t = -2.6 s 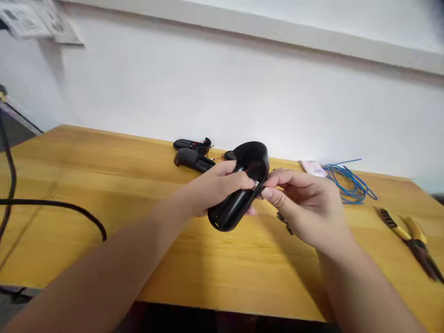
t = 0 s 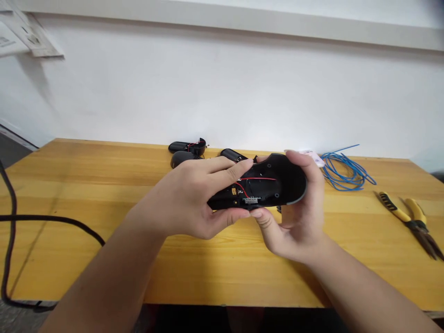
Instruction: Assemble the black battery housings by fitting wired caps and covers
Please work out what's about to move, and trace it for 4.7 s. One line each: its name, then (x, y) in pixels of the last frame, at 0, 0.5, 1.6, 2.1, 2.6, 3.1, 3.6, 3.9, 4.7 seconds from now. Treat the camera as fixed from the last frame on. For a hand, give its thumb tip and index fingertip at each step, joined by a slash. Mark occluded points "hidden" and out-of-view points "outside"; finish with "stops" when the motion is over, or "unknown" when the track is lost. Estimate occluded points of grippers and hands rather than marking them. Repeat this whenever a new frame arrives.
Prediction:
black battery housing with wires: (257, 185) (256, 179) (257, 178) (259, 178) (267, 188) (261, 185) (255, 187) stops
left hand: (247, 214)/(258, 166) (247, 202)/(258, 164) (246, 205)/(255, 176) (248, 205)/(257, 171) (263, 221)/(269, 163) (264, 223)/(262, 170) (256, 225)/(257, 174) (258, 222)/(255, 171) (255, 244)/(263, 173)
right hand: (251, 213)/(287, 156) (252, 203)/(280, 146) (253, 205)/(280, 147) (254, 204)/(283, 144) (241, 215)/(276, 156) (243, 212)/(269, 161) (248, 215)/(262, 164) (239, 206)/(251, 173) (242, 207)/(257, 160)

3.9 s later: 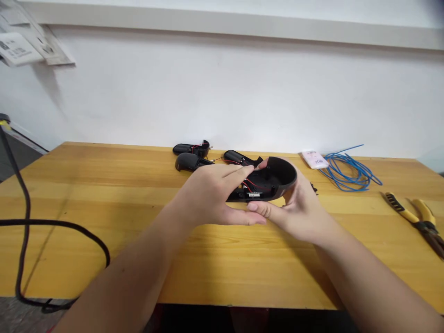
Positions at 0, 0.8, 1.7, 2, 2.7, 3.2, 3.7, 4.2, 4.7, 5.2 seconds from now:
black battery housing with wires: (241, 159) (241, 159) (244, 160) (242, 159) (248, 169) (252, 169) (247, 171) (255, 178) (259, 183) (260, 193)
left hand: (264, 222)/(260, 172) (262, 243)/(267, 173) (258, 186)/(250, 164) (256, 193)/(248, 165) (261, 208)/(260, 176) (232, 186)/(238, 154) (249, 171)/(244, 167) (264, 186)/(250, 174) (271, 196)/(245, 165) (265, 205)/(266, 193)
right hand: (245, 207)/(256, 174) (248, 207)/(261, 161) unknown

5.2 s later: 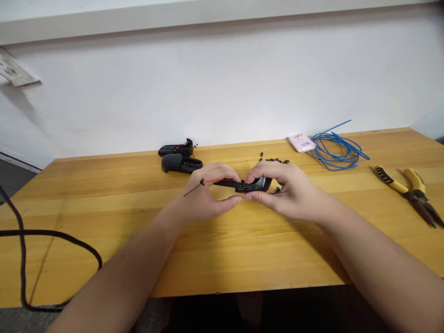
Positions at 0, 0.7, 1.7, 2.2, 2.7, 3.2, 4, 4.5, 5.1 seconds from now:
black battery housing with wires: (239, 186) (235, 180) (235, 181) (233, 186) (234, 183) (235, 181) (238, 179) (238, 176) (249, 180)
small black plastic cap: hidden hidden (263, 163) (248, 180) (242, 183) (244, 184) (246, 187) hidden hidden
left hand: (243, 197)/(242, 185) (236, 188)/(235, 182) (238, 188)/(236, 182) (241, 191)/(242, 184) (237, 186)/(242, 180) (236, 187)/(246, 179) (236, 191)/(246, 189) (238, 191)/(260, 181) (241, 195)/(248, 197)
right hand: (248, 195)/(246, 188) (262, 170)/(258, 164) (269, 164)/(264, 167) (250, 184)/(244, 182) (250, 184)/(242, 185) (248, 185)/(246, 186) (247, 189)/(248, 189) (245, 186)/(259, 168) (249, 202)/(252, 164)

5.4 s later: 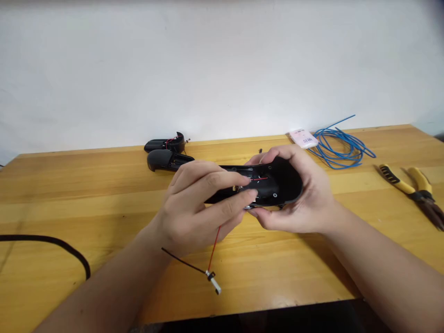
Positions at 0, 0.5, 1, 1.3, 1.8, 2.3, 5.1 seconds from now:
black battery housing with wires: (170, 161) (170, 161) (170, 161) (170, 161) (170, 161) (170, 161) (194, 180)
left hand: (245, 209)/(251, 194) (249, 217)/(251, 177) (247, 213)/(251, 182) (249, 217)/(251, 180) (256, 214)/(236, 159) (253, 209)/(236, 166) (209, 182)/(198, 178)
right hand: (250, 215)/(263, 166) (253, 214)/(266, 162) (249, 215)/(263, 163) (251, 218)/(262, 158) (242, 210)/(261, 150) (240, 211)/(258, 158) (367, 168)/(357, 160)

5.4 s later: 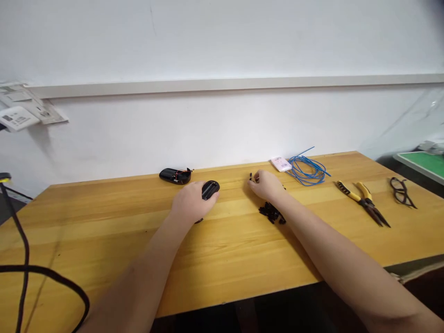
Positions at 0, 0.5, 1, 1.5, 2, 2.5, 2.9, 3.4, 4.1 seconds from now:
black battery housing with wires: (207, 195) (214, 194) (214, 198) (223, 197) (222, 196) (219, 190) (222, 192) stops
left hand: (217, 191)/(211, 190) (209, 174)/(220, 180) (214, 181)/(222, 181) (222, 184)/(223, 187) (219, 181)/(221, 189) (215, 176)/(219, 182) (225, 198)/(226, 190) (223, 197)/(225, 186) (219, 194)/(223, 183)
right hand: (248, 180)/(254, 181) (251, 181)/(258, 185) (251, 187)/(255, 191) (258, 200)/(261, 205) (253, 192)/(251, 194) (225, 206)/(229, 204) (231, 202)/(237, 206) (241, 191)/(241, 185) (241, 178)/(242, 181)

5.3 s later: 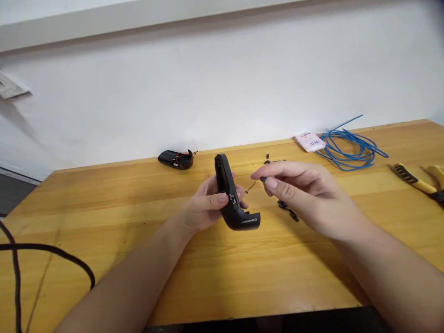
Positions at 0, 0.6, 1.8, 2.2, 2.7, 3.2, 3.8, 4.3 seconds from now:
black battery housing with wires: (231, 195) (239, 207) (228, 184) (221, 184) (221, 186) (219, 195) (217, 198) (218, 202)
small black plastic cap: (264, 179) (247, 212) (249, 194) (247, 187) (248, 188) (245, 196) (245, 203) (245, 203)
left hand: (230, 197)/(235, 180) (240, 210)/(249, 199) (248, 199)/(234, 183) (245, 204)/(223, 178) (247, 206)/(230, 186) (245, 213)/(231, 194) (244, 217)/(228, 203) (248, 219)/(231, 206)
right hand: (261, 183)/(252, 180) (250, 215)/(248, 217) (254, 195)/(250, 202) (254, 194)/(245, 188) (258, 192)/(251, 188) (256, 198)/(250, 201) (254, 203)/(252, 209) (260, 199)/(248, 205)

